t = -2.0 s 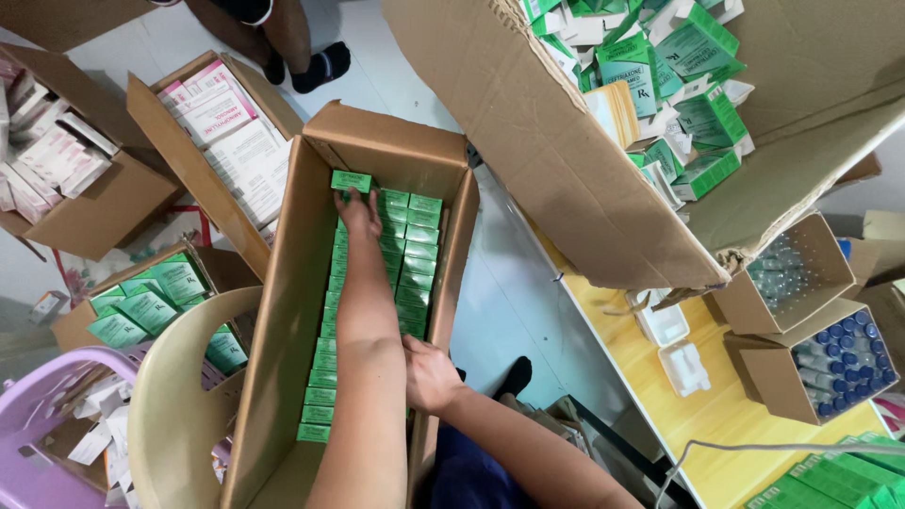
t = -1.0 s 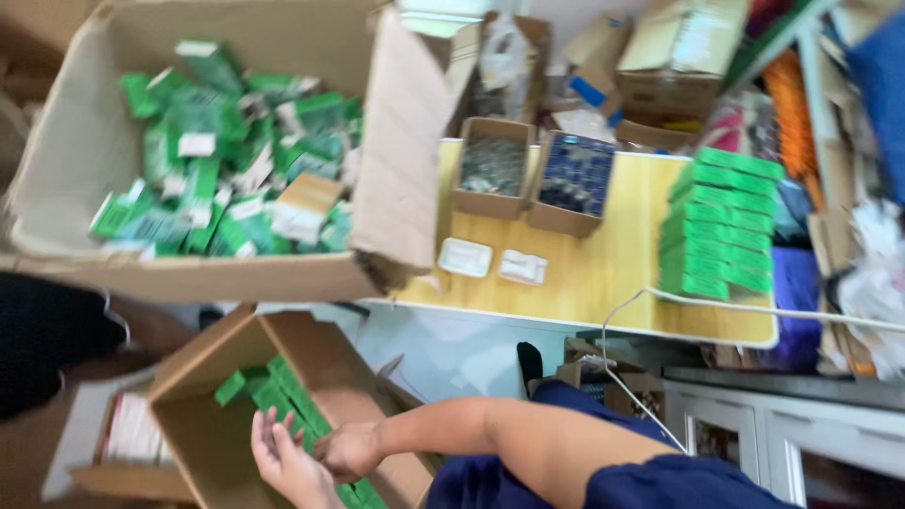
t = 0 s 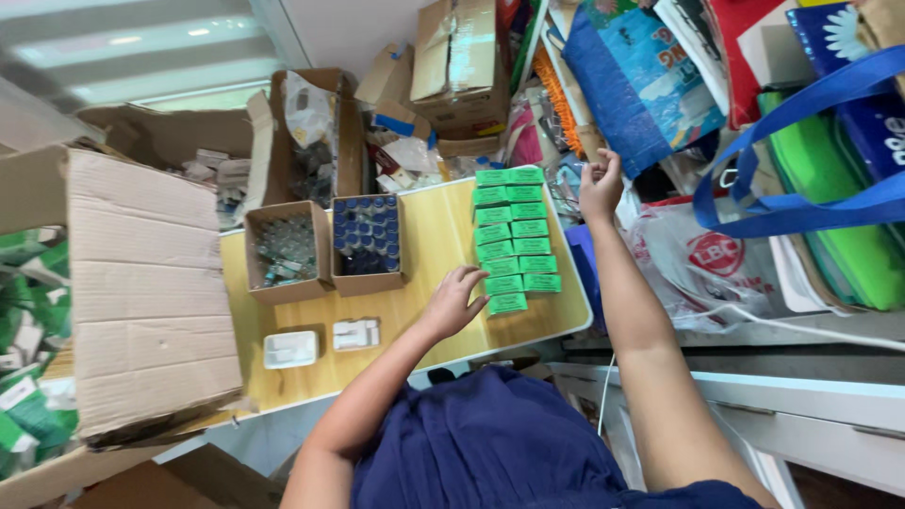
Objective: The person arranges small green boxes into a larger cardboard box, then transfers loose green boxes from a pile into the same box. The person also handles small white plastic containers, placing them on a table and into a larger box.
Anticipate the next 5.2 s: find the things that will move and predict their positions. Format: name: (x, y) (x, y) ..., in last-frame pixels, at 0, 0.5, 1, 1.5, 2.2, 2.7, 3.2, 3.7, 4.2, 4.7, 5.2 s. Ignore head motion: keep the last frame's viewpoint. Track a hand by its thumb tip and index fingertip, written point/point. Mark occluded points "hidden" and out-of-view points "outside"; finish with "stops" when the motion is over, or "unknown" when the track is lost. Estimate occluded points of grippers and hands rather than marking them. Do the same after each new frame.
bunch of small green boxes: (505, 294) (512, 291) (513, 299) (459, 304) outside outside outside outside outside outside outside
bunch of small green boxes: (540, 274) (540, 274) (535, 251) (520, 264) outside outside outside outside outside outside outside
left hand: (488, 298)/(486, 272) (510, 320)/(506, 268) (502, 317)/(509, 276) (462, 328)/(442, 288) outside outside outside outside outside outside outside
right hand: (587, 163)/(599, 151) (576, 222)/(578, 208) (527, 277)/(512, 262) (517, 287)/(506, 264) outside outside outside outside outside outside outside

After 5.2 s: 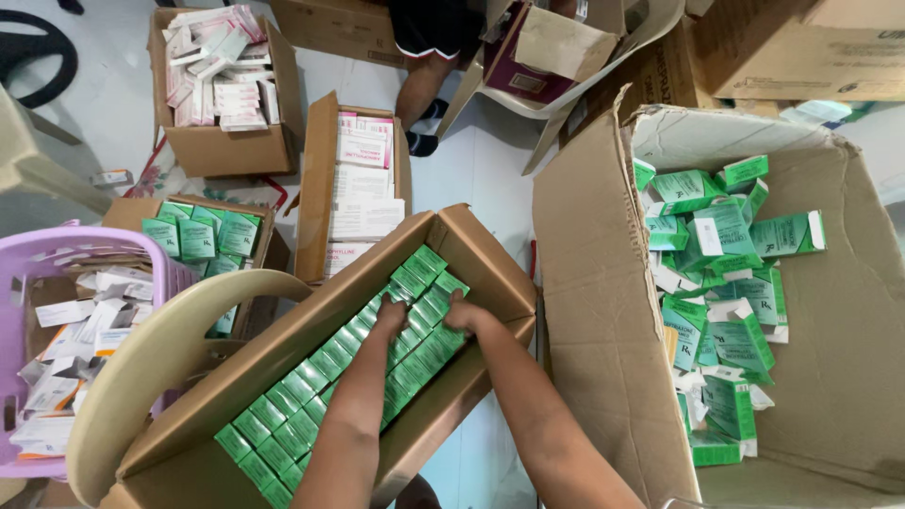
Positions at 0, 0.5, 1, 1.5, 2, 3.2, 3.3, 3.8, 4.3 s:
left hand: (408, 301)/(391, 285) (431, 310)/(428, 301) (443, 330)/(447, 321) (504, 403)/(517, 381) outside outside outside outside outside
right hand: (445, 324)/(451, 299) (430, 301)/(432, 269) (430, 320)/(412, 308) unknown

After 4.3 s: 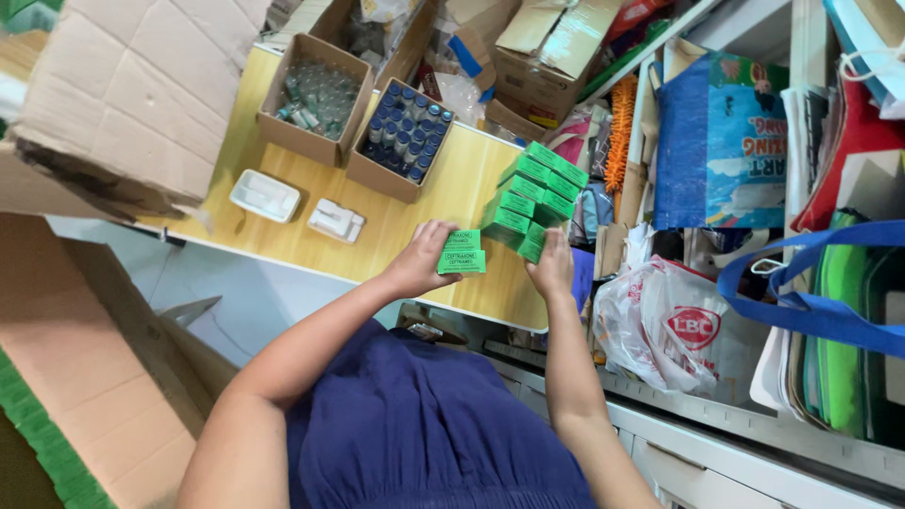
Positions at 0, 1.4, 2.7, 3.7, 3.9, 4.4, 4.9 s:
bunch of small green boxes: (461, 253) outside outside outside stops
bunch of small green boxes: (534, 240) outside outside outside stops
bunch of small green boxes: (508, 216) (508, 216) (508, 216) (508, 216) (508, 216) (467, 229) (436, 237)
left hand: (459, 279)/(457, 228) outside outside (142, 216)/(131, 188) (298, 208)/(302, 184) (434, 249)/(438, 200) (432, 251)/(428, 207)
right hand: (526, 258)/(547, 230) outside outside (282, 194)/(272, 185) (431, 201)/(445, 179) (468, 233)/(477, 202) (481, 198)/(506, 167)

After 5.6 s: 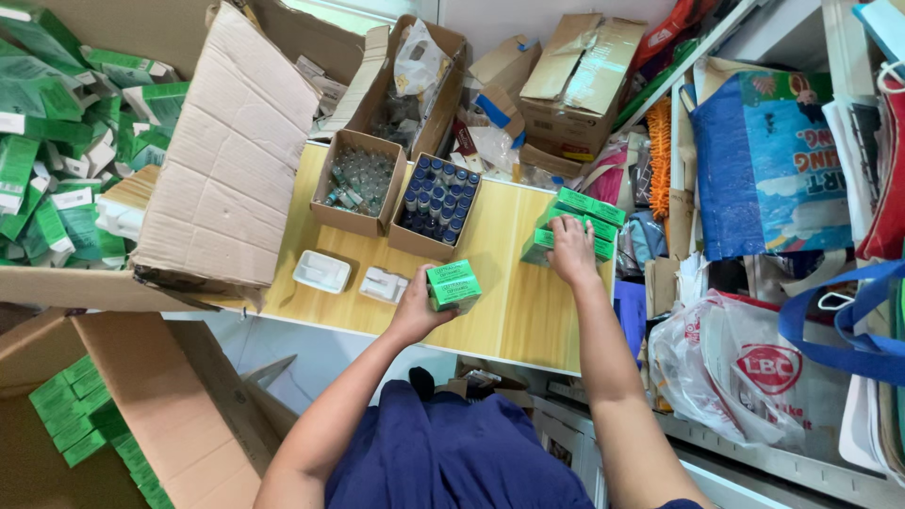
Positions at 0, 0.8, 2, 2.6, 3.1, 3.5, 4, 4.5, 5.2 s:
bunch of small green boxes: (452, 284) (373, 297) (98, 420) (93, 418) (69, 426) (30, 427) stops
bunch of small green boxes: (544, 245) (489, 252) (62, 396) (97, 379) (80, 386) (47, 388) stops
small green box: (573, 199) (573, 199) (573, 199) (573, 199) (573, 199) (573, 199) (573, 199) (573, 199) (559, 214)
bunch of small green boxes: (605, 223) (605, 223) (605, 223) (605, 223) (605, 223) (605, 223) (605, 223) (605, 223) (571, 229)
left hand: (457, 312)/(436, 269) (391, 320)/(355, 282) (143, 421)/(95, 420) (123, 410)/(93, 424) (77, 427)/(97, 432) (82, 422)/(89, 426) (104, 400)/(80, 388) (382, 293)/(386, 272) (547, 210)/(553, 194)
right hand: (548, 254)/(551, 224) (504, 265)/(493, 224) (121, 389)/(72, 375) (125, 375)/(147, 342) (115, 366)/(123, 359) (93, 386)/(132, 356) (193, 360)/(180, 350) (538, 254)/(569, 187) (555, 259)/(584, 201)

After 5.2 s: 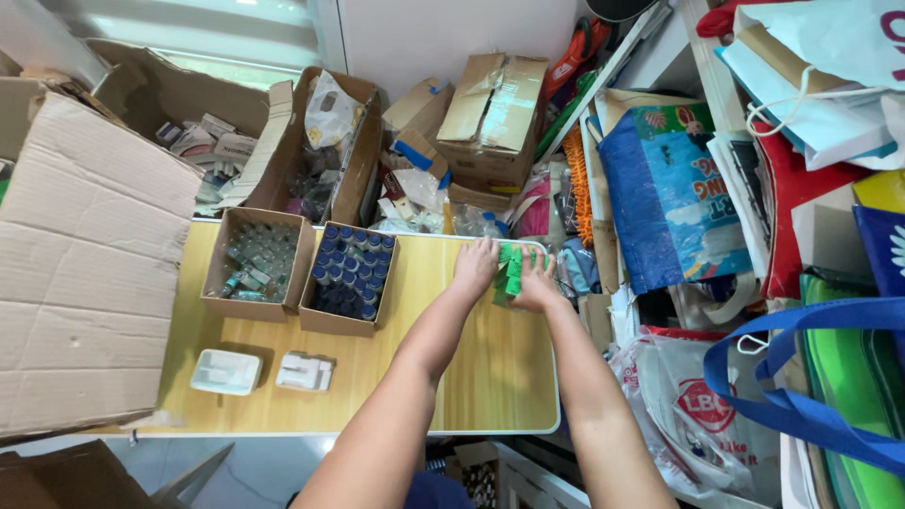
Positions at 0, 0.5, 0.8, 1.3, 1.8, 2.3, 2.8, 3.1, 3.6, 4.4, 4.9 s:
small green box: (503, 254) (359, 330) outside outside outside outside (21, 480) (28, 474) (26, 471) hidden hidden
bunch of small green boxes: (518, 271) (493, 273) (370, 326) outside outside (4, 433) (10, 436) (3, 439) outside outside outside
left hand: (491, 259)/(495, 241) (352, 353)/(348, 318) outside outside outside outside outside (6, 489)/outside (4, 486)/(3, 483) outside (80, 440)/(74, 430)
right hand: (507, 305)/(526, 245) (493, 298)/(486, 253) (385, 361)/(359, 307) outside outside (17, 472)/outside outside outside outside outside (303, 384)/(289, 369)

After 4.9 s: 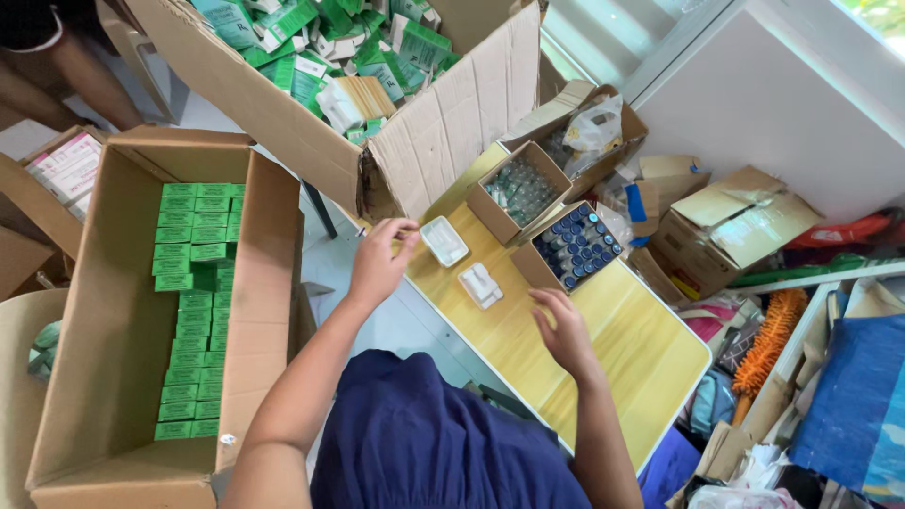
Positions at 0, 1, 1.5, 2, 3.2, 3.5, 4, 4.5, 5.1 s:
stack of white plastic trays with tan rims: (355, 102) (362, 130) (367, 132) outside (593, 353) stops
large worn cardboard box of loose green cartons: (353, 78) (353, 78) (353, 78) (353, 78) (353, 78) (353, 78) (316, 29) stops
handful of open green cartons: hidden (383, 57) (383, 57) (383, 57) (383, 57) (383, 57) (383, 57) (428, 87) (383, 50)
left hand: (416, 236)/(412, 227) (378, 108)/(363, 102) (383, 126)/(376, 90) outside (529, 250)/(537, 222) (420, 98)/(425, 65) (370, 91)/(369, 79) (433, 120)/(461, 89) (383, 105)/(401, 104)
right hand: (533, 311)/(532, 294) (453, 152)/(450, 135) (433, 84)/(429, 67) (430, 46)/outside (638, 331)/(670, 335) (533, 218)/(541, 205) (385, 50)/(393, 55) (392, 61)/(399, 63) (394, 61)/(399, 63)

